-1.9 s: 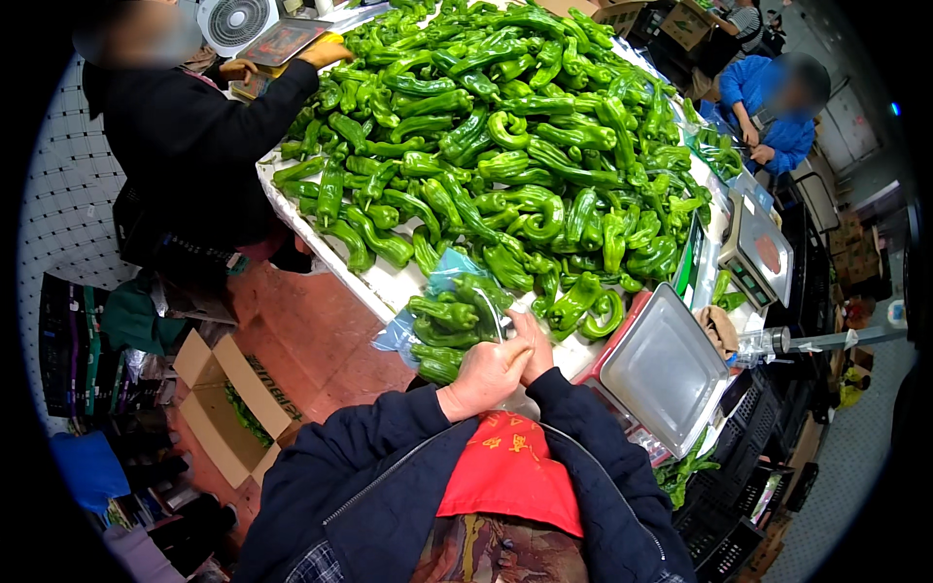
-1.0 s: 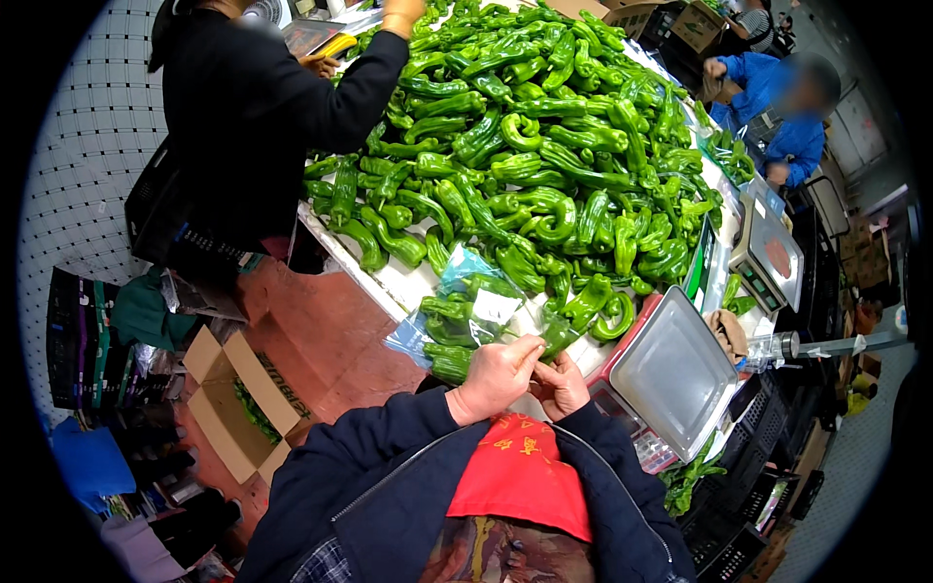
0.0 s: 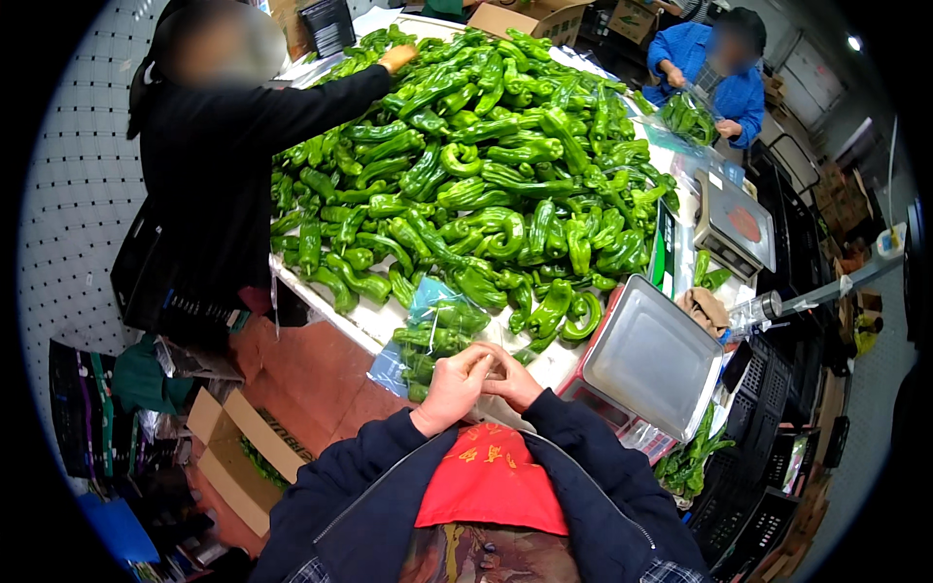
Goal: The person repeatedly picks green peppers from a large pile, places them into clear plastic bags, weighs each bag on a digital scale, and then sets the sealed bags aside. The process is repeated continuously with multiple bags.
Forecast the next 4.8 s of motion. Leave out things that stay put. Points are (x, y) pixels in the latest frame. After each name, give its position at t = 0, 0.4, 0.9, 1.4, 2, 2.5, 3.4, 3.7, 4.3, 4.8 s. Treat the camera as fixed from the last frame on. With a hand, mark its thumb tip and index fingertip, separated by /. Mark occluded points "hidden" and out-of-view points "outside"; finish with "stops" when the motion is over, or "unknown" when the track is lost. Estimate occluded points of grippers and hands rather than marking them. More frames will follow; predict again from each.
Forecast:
clear printed bag of green peppers: (434, 341) (437, 338) (429, 328) (429, 321) (435, 314) (599, 345) (687, 357) (685, 353) (676, 350) (679, 348)
long green pepper: hidden hidden hidden hidden (468, 233) (702, 370) (658, 436) hidden hidden hidden
left hand: (489, 361)/(494, 356) (500, 366)/(501, 364) (478, 347)/(482, 353) (483, 353)/(489, 358) (485, 343)/(492, 352) (619, 276)/(624, 297) (674, 413)/(679, 411) (672, 411)/(679, 409) (665, 415)/(680, 412) (661, 416)/(683, 412)
right hand: (473, 376)/(468, 354) (452, 380)/(447, 368) (470, 333)/(472, 337) (423, 206)/(427, 181) (487, 257)/(485, 254) (696, 414)/(695, 401) (650, 433)/(657, 421) (651, 422)/(660, 410) (631, 418)/(645, 406) (634, 382)/(670, 364)

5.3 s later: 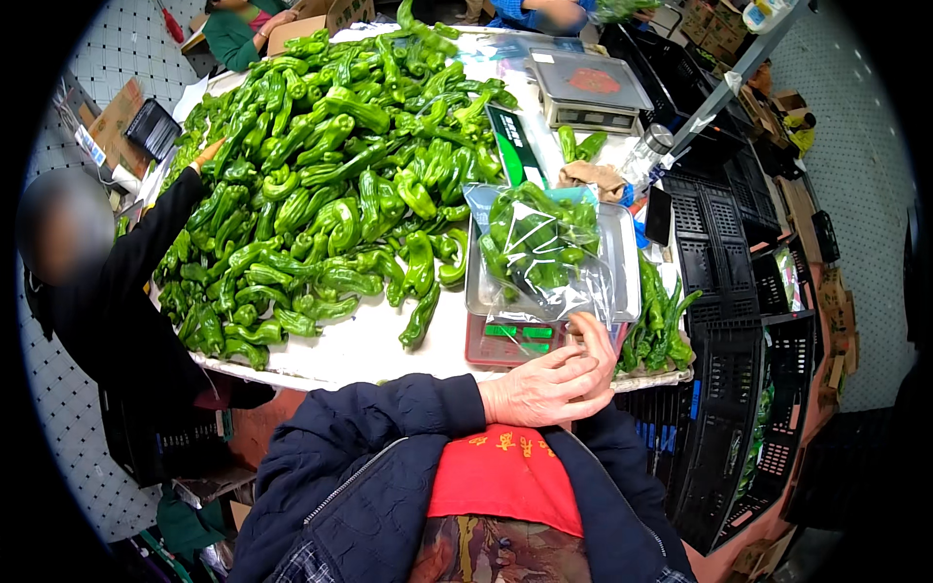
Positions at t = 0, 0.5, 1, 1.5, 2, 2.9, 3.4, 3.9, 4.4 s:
clear printed bag of green peppers: (536, 248) (538, 248) (538, 248) (551, 296) (564, 245) (564, 258) stops
left hand: (576, 406)/(606, 395) (497, 301)/(518, 259) (452, 312)/(456, 278) (473, 226)/(505, 220) (479, 286)/(485, 257) (475, 356)/(477, 360) (483, 320)/(478, 342) (471, 321)/(463, 334) (482, 323)/(520, 306)
right hand: (570, 341)/(577, 320) (605, 323)/(635, 293) (600, 330)/(602, 300) (672, 269)/(648, 253) (631, 309)/(637, 286) (496, 354)/(497, 349) (477, 352)/(488, 348) (639, 490)/(640, 484) (599, 366)/(627, 326)

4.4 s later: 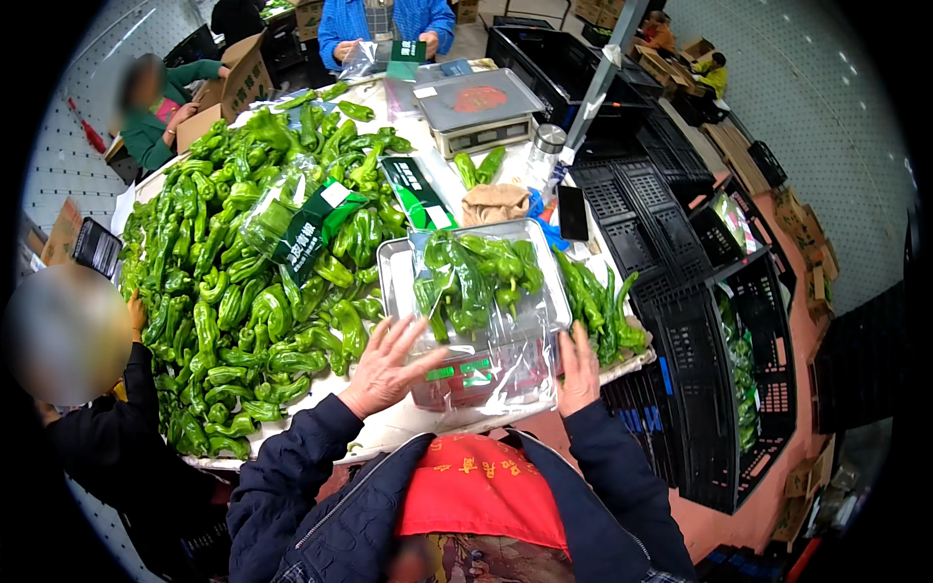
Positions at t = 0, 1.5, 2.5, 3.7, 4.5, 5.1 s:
clear printed bag of green peppers: (478, 289) (483, 276) (433, 284) (754, 380) hidden hidden
left hand: (418, 372)/(444, 349) (463, 325)/(462, 286) (392, 297)/(436, 282) (646, 353)/(645, 366) (534, 338)/(541, 346) (299, 296)/(286, 285)
right hand: (550, 377)/(562, 334) (591, 492)/(593, 486) (440, 347)/(425, 289) (775, 420)/(767, 410) (711, 295)/(702, 292) (346, 278)/(343, 281)

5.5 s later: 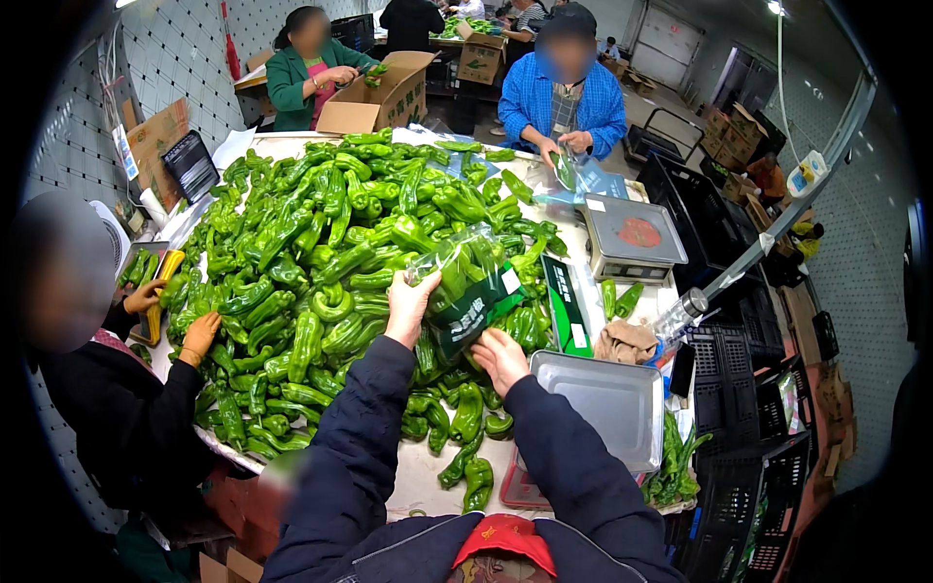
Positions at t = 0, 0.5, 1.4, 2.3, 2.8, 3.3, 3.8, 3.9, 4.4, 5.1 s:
clear printed bag of green peppers: (466, 289) (478, 292) (691, 468) (757, 554) (749, 547) hidden hidden hidden hidden hidden
handful of green peppers: hidden hidden hidden hidden hidden hidden (491, 486) (478, 478) (452, 461) (450, 458)
left hand: (435, 275)/(419, 270) (443, 299)/(434, 297) (658, 431)/(666, 420) (714, 504)/(715, 508) (697, 504)/(697, 509) (646, 507)/(649, 511) (499, 506)/(501, 487) (481, 512)/(490, 486) (421, 473)/(445, 462) (400, 452)/(401, 450)
right hand: (485, 333)/(483, 330) (500, 328)/(518, 296) (689, 498)/(697, 476) outside/(751, 573) (737, 548)/(735, 544) (753, 506)/(749, 498) (594, 479)/(583, 475) (569, 475)/(558, 470) (525, 414)/(516, 411) (553, 319)/(566, 313)

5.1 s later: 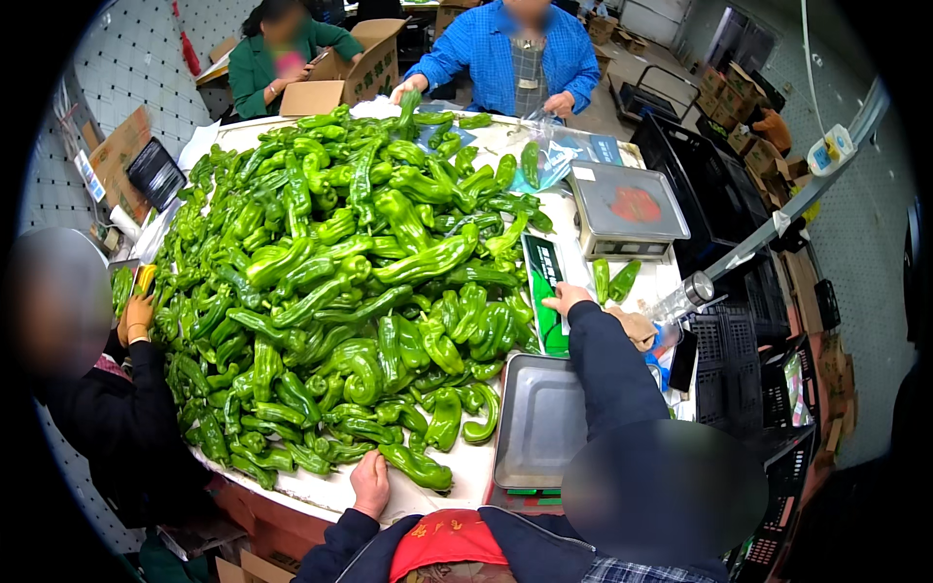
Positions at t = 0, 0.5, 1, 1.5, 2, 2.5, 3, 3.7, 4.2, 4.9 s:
clear plastic bag with blue-green header: (551, 291) (601, 274) (564, 382) (528, 408) (525, 480) (532, 479) (508, 474) (542, 438) (554, 436) (341, 469)
left hand: (381, 458)/(383, 454) (380, 455)/(380, 454) (438, 438)/(442, 395) (425, 437)/(425, 437) (427, 442)/(419, 410) (457, 466)/(468, 468) (422, 450)/(415, 449) (492, 459)/(506, 445) (529, 512)/(551, 508) (351, 534)/(348, 520)
right hand: (542, 303)/(557, 294) (599, 268)/(592, 259) (632, 409)/(572, 376) (611, 386)/(585, 374) (565, 489)/(562, 482) (476, 475)/(482, 449) (508, 495)/(490, 486) (506, 527)/(496, 508) (531, 480)/(537, 446) (444, 531)/(402, 488)

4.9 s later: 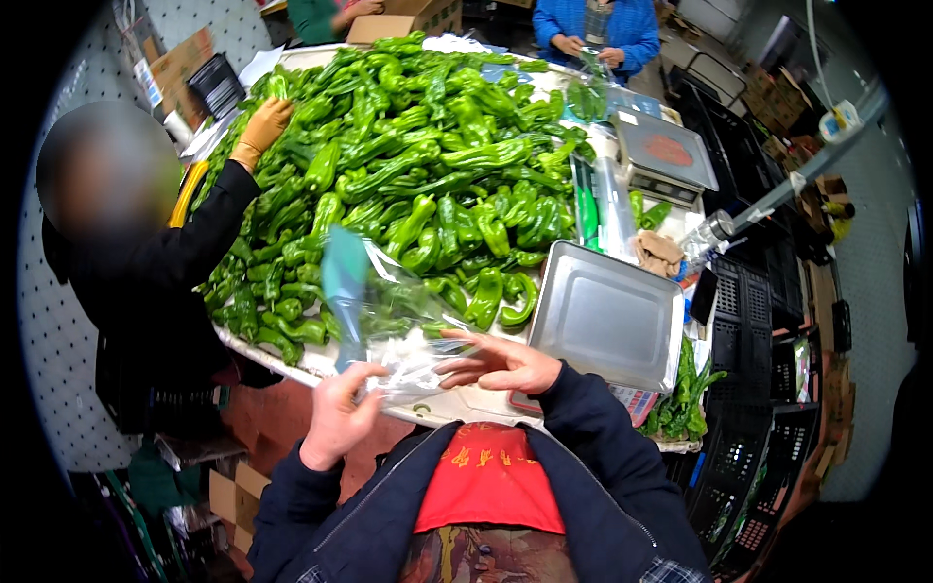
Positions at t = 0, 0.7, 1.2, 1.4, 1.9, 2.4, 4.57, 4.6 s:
clear plastic bag with blue-green header: (386, 313) (340, 353) (366, 323) (385, 310) (398, 329) (390, 347) (363, 375) (363, 376)
handful of green peppers: (447, 338) (439, 334) (453, 403) (449, 374) (425, 359) (393, 363) (376, 361) (376, 362)
left hand: (379, 391)/(380, 373) (351, 378)/(354, 370) (370, 362)/(369, 355) (394, 371)/(380, 350) (434, 388)/(433, 354) (438, 387)/(450, 364) (430, 378)/(416, 362) (426, 379)/(414, 363)
right hand: (479, 386)/(443, 339) (459, 365)/(450, 317) (478, 413)/(442, 376) (465, 378)/(444, 352) (440, 377)/(444, 330) (422, 374)/(419, 338) (456, 387)/(450, 373) (457, 386)/(451, 374)

